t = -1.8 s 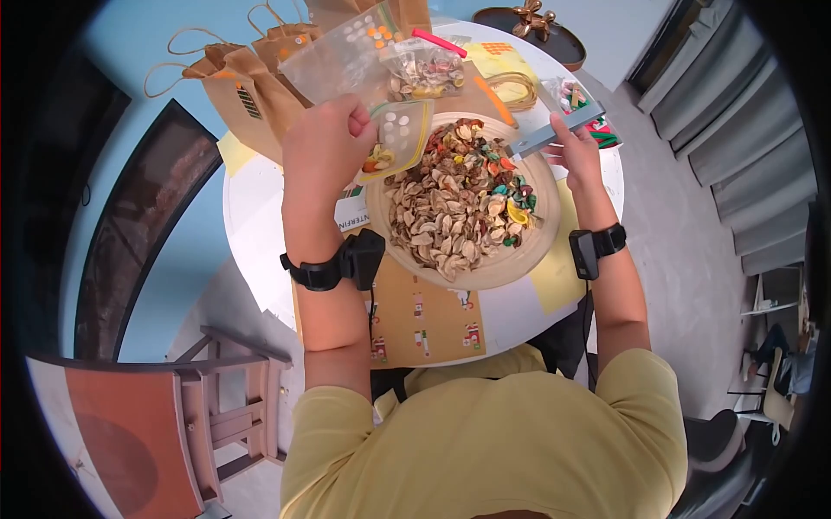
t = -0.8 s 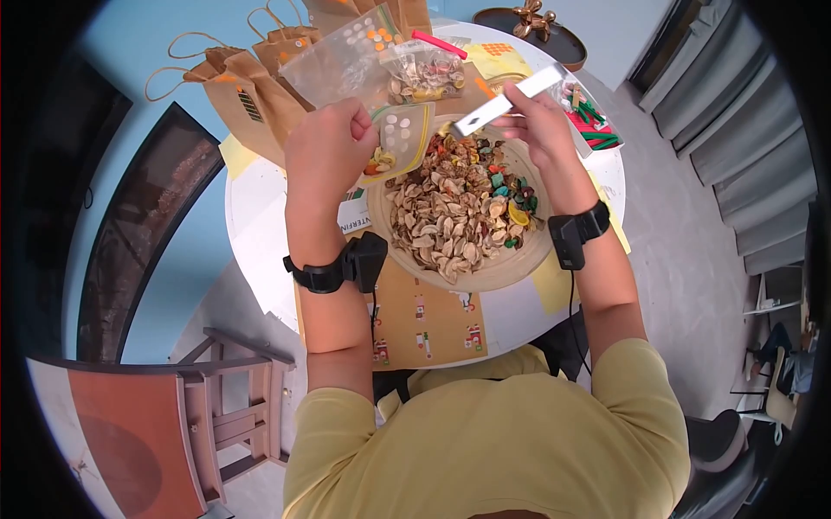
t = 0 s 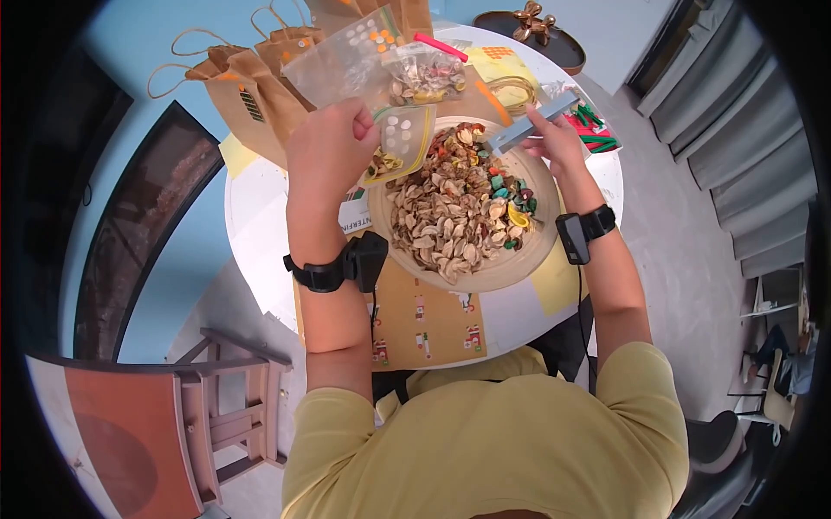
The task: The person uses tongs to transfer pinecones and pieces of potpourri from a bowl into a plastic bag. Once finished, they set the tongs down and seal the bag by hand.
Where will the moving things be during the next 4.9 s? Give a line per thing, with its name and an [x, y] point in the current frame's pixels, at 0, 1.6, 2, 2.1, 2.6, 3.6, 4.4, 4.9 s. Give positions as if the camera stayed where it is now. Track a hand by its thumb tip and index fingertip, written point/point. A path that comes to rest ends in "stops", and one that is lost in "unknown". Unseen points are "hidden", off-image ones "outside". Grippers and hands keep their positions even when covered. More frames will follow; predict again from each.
metal tongs: [534, 122] [517, 142] [530, 134] [527, 125] [491, 83] [541, 147] [526, 110] [527, 146]
right hand: [528, 107]/[530, 115] [511, 129]/[515, 140] [527, 118]/[526, 127] [525, 109]/[523, 117] [483, 73]/[483, 77] [537, 134]/[538, 139] [524, 93]/[526, 96] [523, 135]/[526, 141]

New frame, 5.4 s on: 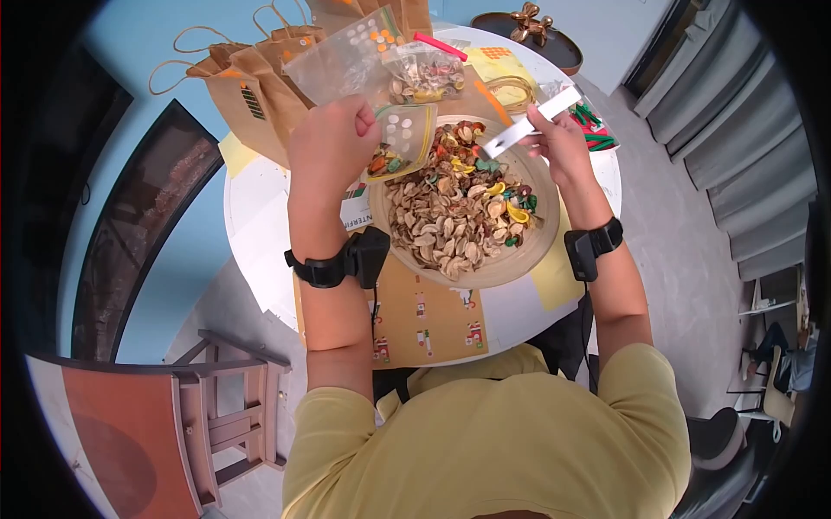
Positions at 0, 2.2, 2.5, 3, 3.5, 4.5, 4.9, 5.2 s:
metal tongs: [531, 123] [520, 113] [530, 100] [499, 112] [494, 95] [501, 127] [511, 127] [488, 97]
right hand: [528, 108]/[529, 113] [515, 98]/[521, 101] [524, 87]/[530, 91] [493, 101]/[495, 109] [491, 80]/[489, 92] [498, 114]/[502, 123] [509, 111]/[512, 119] [485, 78]/[483, 89]

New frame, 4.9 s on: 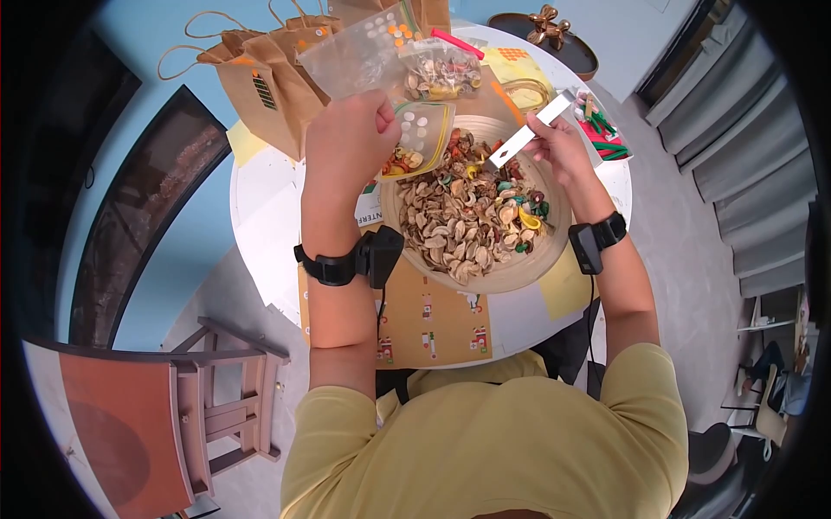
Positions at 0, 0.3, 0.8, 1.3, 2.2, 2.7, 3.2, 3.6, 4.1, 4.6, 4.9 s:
metal tongs: [528, 132] [508, 100] [544, 107] [516, 134] [518, 89] [500, 111] [519, 118] [475, 90] [544, 119] [506, 132] [525, 123]
right hand: [527, 115]/[529, 124] [507, 81]/[503, 92] [540, 91]/[544, 93] [515, 120]/[518, 128] [515, 73]/[517, 78] [497, 98]/[499, 105] [515, 102]/[516, 111] [480, 70]/[478, 81] [540, 103]/[544, 108] [501, 117]/[507, 126] [522, 105]/[524, 115]

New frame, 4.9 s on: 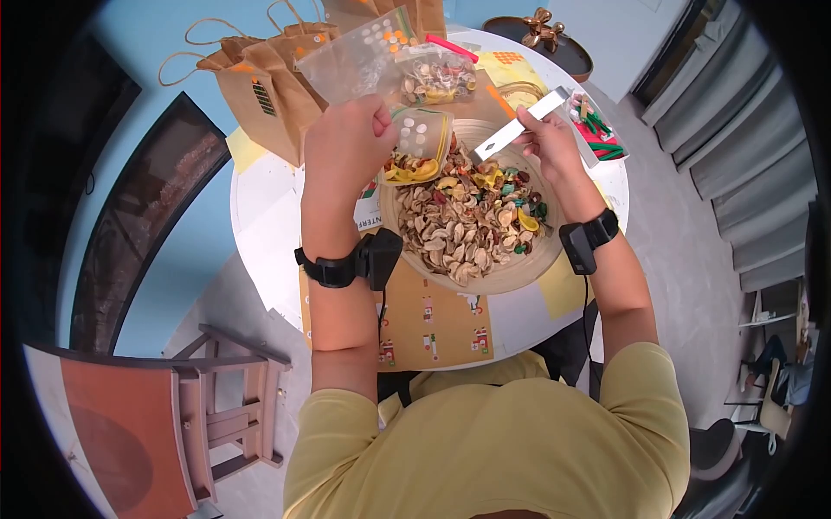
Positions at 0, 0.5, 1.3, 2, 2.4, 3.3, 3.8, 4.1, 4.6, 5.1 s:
metal tongs: [521, 125] [485, 92] [568, 172] [573, 169] [574, 170] [572, 173] [573, 172] [574, 172] [576, 179] [574, 187]
clear zip bag with yellow-green seal: [414, 147] [412, 147] [437, 151] [431, 155] [430, 155] [401, 131] [409, 144] [411, 150] [411, 150] [403, 151]
left hand: [388, 129]/[381, 125] [387, 129]/[380, 124] [418, 135]/[411, 136] [419, 203]/[419, 183] [410, 202]/[412, 192] [371, 153]/[366, 149] [395, 183]/[385, 145] [470, 208]/[467, 192] [489, 202]/[488, 189] [388, 173]/[384, 145]
right hand: [518, 107]/[520, 117] [482, 80]/[488, 82] [551, 176]/[563, 165] [545, 180]/[554, 171] stops

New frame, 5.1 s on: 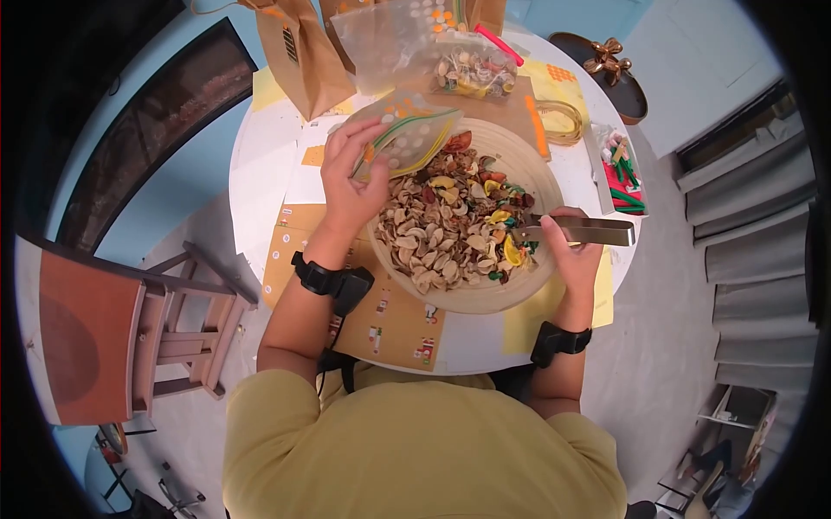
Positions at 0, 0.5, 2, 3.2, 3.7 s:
metal tongs: [575, 231] [576, 228] [543, 165] [525, 112] [539, 142]
left hand: [380, 156]/[383, 127] [362, 148]/[359, 129] [362, 147]/[361, 136] stops
right hand: [544, 220]/[556, 214] [539, 225]/[550, 213] [509, 159]/[512, 166] [489, 99]/[485, 101] [498, 151]/[510, 160]

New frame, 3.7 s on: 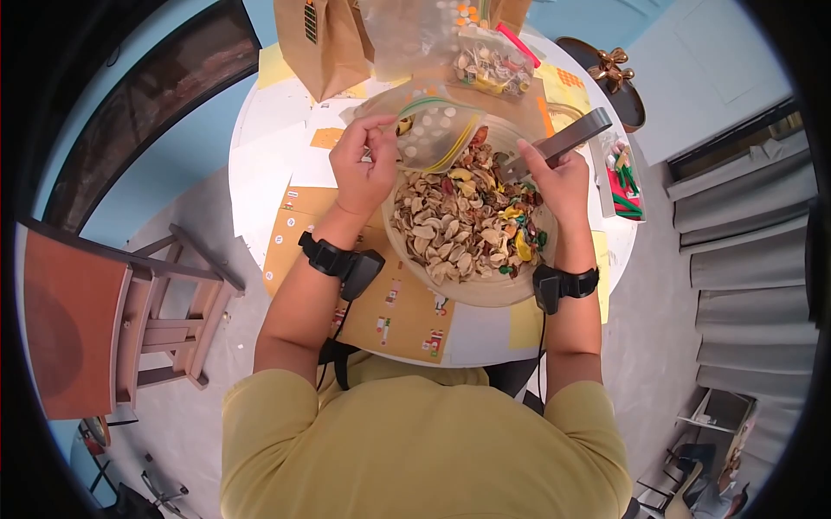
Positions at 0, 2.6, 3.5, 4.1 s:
metal tongs: [558, 144] [541, 142] stops
right hand: [520, 148]/[528, 158] [501, 151]/[510, 147] [503, 152]/[510, 155] [506, 135]/[509, 129]

